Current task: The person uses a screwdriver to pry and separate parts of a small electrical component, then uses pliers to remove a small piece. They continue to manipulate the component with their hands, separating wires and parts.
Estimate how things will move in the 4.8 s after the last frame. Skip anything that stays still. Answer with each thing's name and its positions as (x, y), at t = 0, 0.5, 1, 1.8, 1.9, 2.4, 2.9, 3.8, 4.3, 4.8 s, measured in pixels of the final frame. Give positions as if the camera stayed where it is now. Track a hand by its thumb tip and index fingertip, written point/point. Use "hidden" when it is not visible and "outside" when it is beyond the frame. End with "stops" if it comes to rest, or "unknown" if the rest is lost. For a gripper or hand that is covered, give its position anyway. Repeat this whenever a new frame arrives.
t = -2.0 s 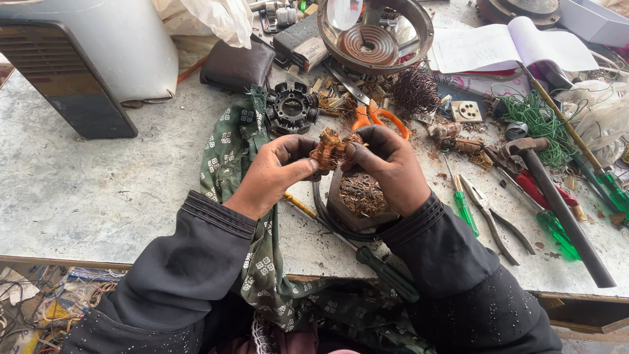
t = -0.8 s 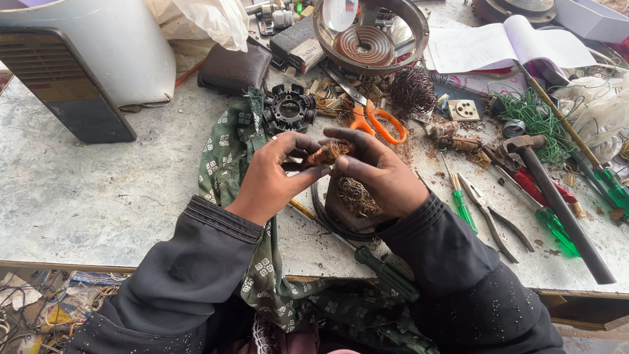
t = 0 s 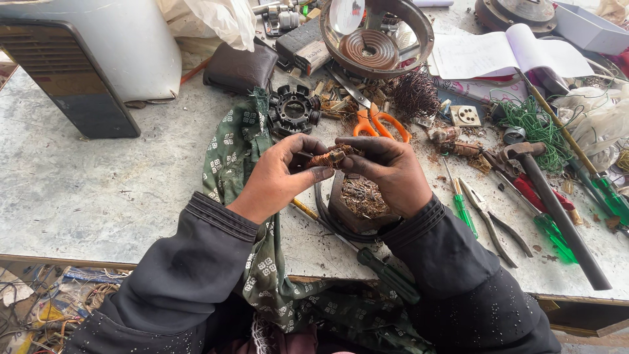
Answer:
left hand: (329, 173)/(326, 154) (318, 166)/(315, 151) (321, 169)/(319, 128) (319, 162)/(316, 140) (319, 161)/(317, 139) (317, 160)/(320, 140) (319, 164)/(322, 146) (326, 169)/(325, 144) (326, 165)/(324, 148) (326, 168)/(331, 146)
right hand: (350, 161)/(343, 140) (342, 168)/(335, 140) (340, 169)/(338, 150) (334, 171)/(337, 144) (338, 168)/(337, 150) (347, 158)/(339, 148) (330, 175)/(332, 147) (343, 160)/(339, 149) (343, 161)/(342, 148) (348, 157)/(343, 145)

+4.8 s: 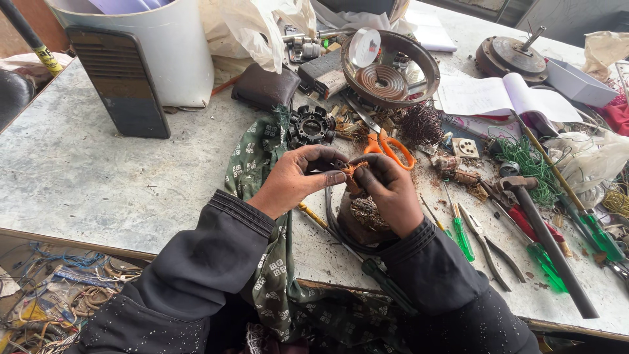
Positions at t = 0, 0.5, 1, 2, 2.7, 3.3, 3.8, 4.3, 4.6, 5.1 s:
small copper-wound coil component: (352, 172) (352, 166) (349, 169) (357, 166) (359, 177) (355, 175) (349, 188) (348, 200) (348, 200) (353, 178)
left hand: (340, 179)/(345, 160) (335, 170)/(342, 155) (333, 174)/(337, 167) (341, 170)/(348, 159) (340, 178)/(350, 163) (337, 166)/(338, 159) (335, 167)/(334, 163) (339, 175)/(336, 174) (338, 175)/(339, 173) (335, 169)/(342, 160)
right hand: (359, 172)/(354, 162) (355, 175)/(353, 152) (349, 180)/(349, 156) (359, 170)/(358, 155) (366, 168)/(361, 161) (347, 184)/(356, 151) (359, 174)/(349, 167) (353, 181)/(350, 178) (357, 180)/(351, 177) (371, 165)/(353, 158)

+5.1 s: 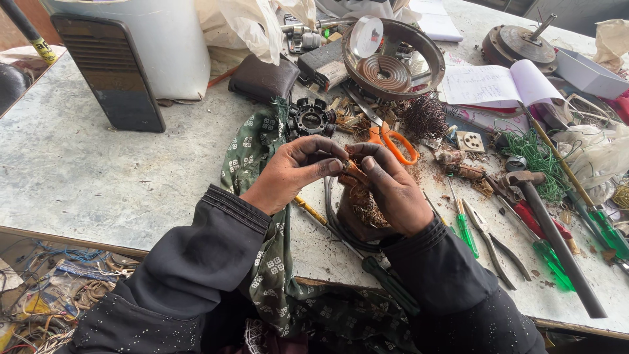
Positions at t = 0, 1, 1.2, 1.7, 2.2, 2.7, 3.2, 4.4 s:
small copper-wound coil component: (354, 173) (359, 168) (358, 161) (356, 156) (352, 146) (344, 160) (256, 105) (346, 168)
left hand: (335, 164)/(342, 154) (342, 173)/(346, 158) (341, 165)/(342, 149) (338, 162)/(344, 141) (336, 153)/(336, 134) (334, 163)/(342, 144) (259, 96)/(277, 101) (335, 170)/(345, 157)
right hand: (373, 159)/(354, 152) (345, 184)/(356, 155) (347, 178)/(353, 162) (348, 174)/(354, 167) (343, 173)/(356, 172) (344, 186)/(348, 179) (338, 192)/(339, 187) (352, 174)/(347, 170)

